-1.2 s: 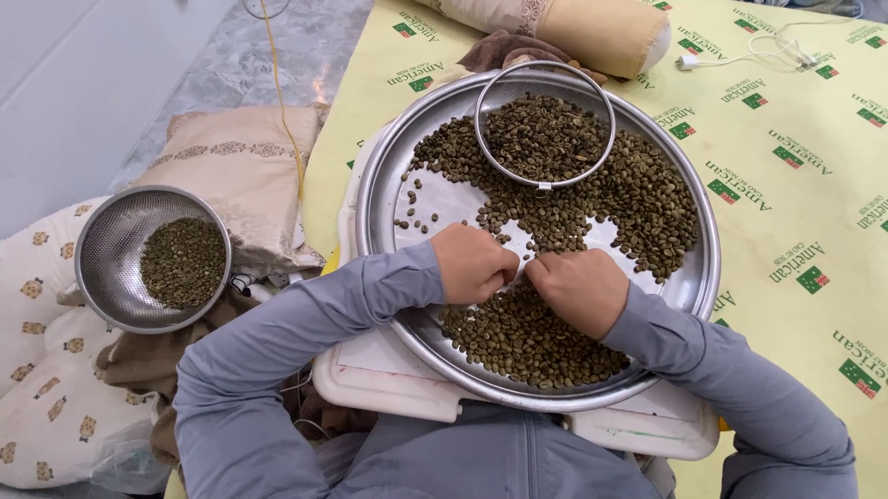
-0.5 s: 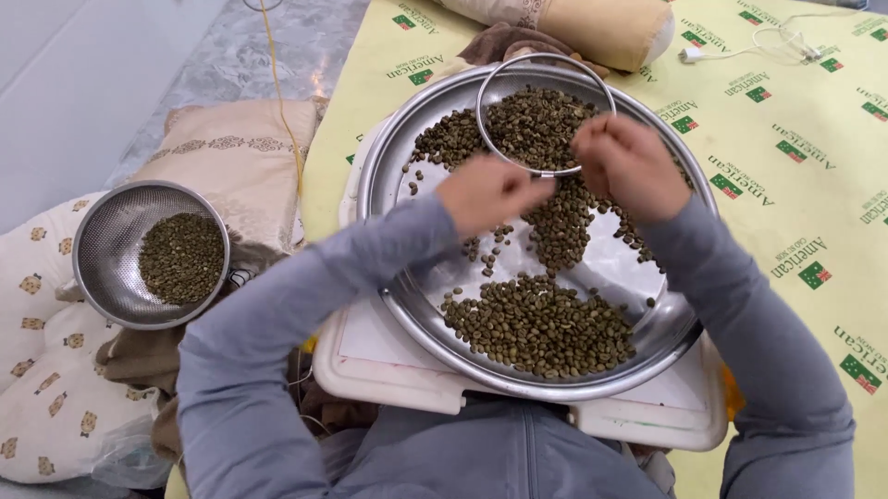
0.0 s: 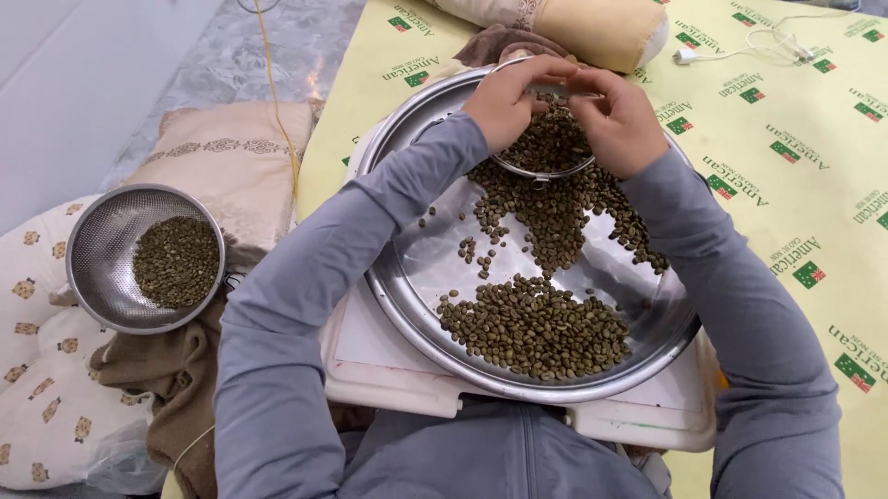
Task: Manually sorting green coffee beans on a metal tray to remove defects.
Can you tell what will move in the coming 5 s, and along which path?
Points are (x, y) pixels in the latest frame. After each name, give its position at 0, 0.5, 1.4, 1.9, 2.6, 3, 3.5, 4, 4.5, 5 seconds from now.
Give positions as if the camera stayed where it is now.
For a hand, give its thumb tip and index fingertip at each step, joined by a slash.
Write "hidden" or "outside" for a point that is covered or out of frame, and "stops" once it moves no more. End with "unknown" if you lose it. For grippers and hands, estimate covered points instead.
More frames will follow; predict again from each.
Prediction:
left hand: (531, 100)/(573, 71) (532, 136)/(540, 133) (523, 251)/(521, 250) (522, 253)/(519, 252) (520, 258)/(534, 271) (541, 253)/(535, 266) (560, 263)/(541, 268) (545, 151)/(532, 139) (526, 237)/(520, 234) (518, 265)/(525, 269)
right hand: (578, 108)/(564, 86) (579, 274)/(560, 265) (554, 275)/(556, 271) (561, 275)/(569, 273) (582, 207)/(580, 197) (573, 280)/(571, 272) (565, 277)/(575, 277) (585, 178)/(582, 165) (567, 265)/(552, 261) (566, 266)/(553, 260)

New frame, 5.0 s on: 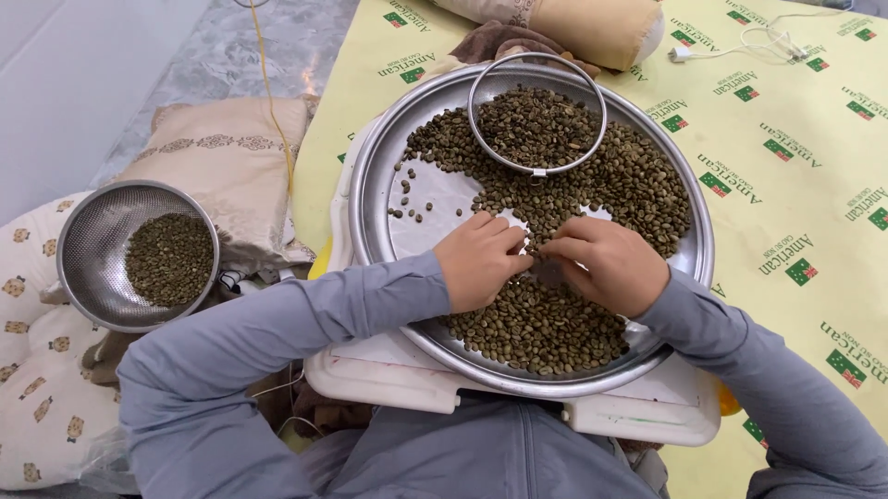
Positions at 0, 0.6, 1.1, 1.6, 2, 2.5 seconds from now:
left hand: (515, 258)/(521, 262) (519, 261)/(518, 260) (522, 254)/(518, 252) (534, 245)/(520, 247) (544, 234)/(524, 242) (538, 194)/(530, 202)
right hand: (562, 259)/(550, 253) (548, 256)/(549, 251) (545, 256)/(551, 252) (544, 256)/(551, 253) (535, 261)/(553, 253) (558, 188)/(564, 187)

